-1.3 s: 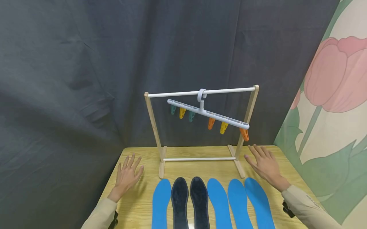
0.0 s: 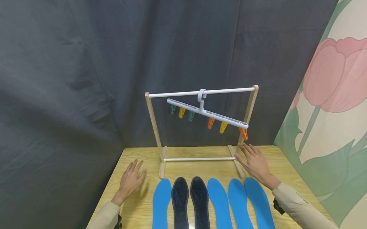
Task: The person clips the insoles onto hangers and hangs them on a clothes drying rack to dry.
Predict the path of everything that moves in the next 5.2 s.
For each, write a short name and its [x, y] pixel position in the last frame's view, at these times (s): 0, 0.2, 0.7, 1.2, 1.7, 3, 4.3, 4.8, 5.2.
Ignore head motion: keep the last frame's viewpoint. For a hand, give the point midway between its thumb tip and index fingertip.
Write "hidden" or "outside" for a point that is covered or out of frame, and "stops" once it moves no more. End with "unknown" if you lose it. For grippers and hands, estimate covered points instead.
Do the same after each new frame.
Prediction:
left hand: [148, 166] [149, 167] [149, 168] [150, 169] [150, 169] [151, 172] [152, 178] [153, 179] [154, 181]
right hand: [242, 151] [240, 151] [237, 150] [232, 150] [227, 148] [214, 141] [199, 129] [197, 121] [195, 119]

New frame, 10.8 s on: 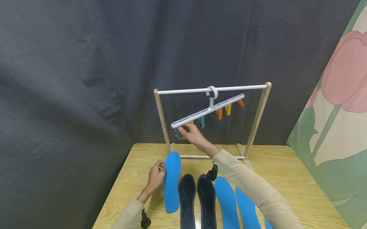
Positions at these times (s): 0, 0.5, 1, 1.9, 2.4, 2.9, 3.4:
blue insole: [171, 182] [175, 172] [176, 169] [176, 165] [177, 163] [178, 161] [177, 159]
left hand: [170, 164] [173, 158] [174, 154] [172, 151] [173, 150] stops

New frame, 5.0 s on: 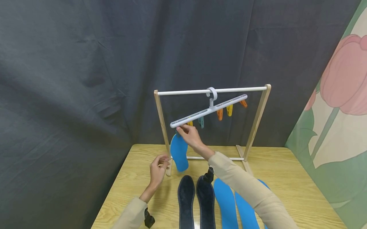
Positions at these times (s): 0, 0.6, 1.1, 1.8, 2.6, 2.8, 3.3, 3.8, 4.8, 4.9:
left hand: [172, 158] [175, 162] [174, 163] [177, 169] [181, 182] [182, 183] [185, 188] [185, 191] [184, 194] [184, 195]
right hand: [181, 127] [182, 131] [186, 132] [190, 131] [198, 137] [199, 136] [198, 125] stops

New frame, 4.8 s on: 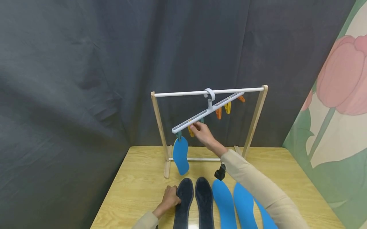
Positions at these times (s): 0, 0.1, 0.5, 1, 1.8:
left hand: [182, 196] [182, 197] [183, 195] [184, 192] [187, 186]

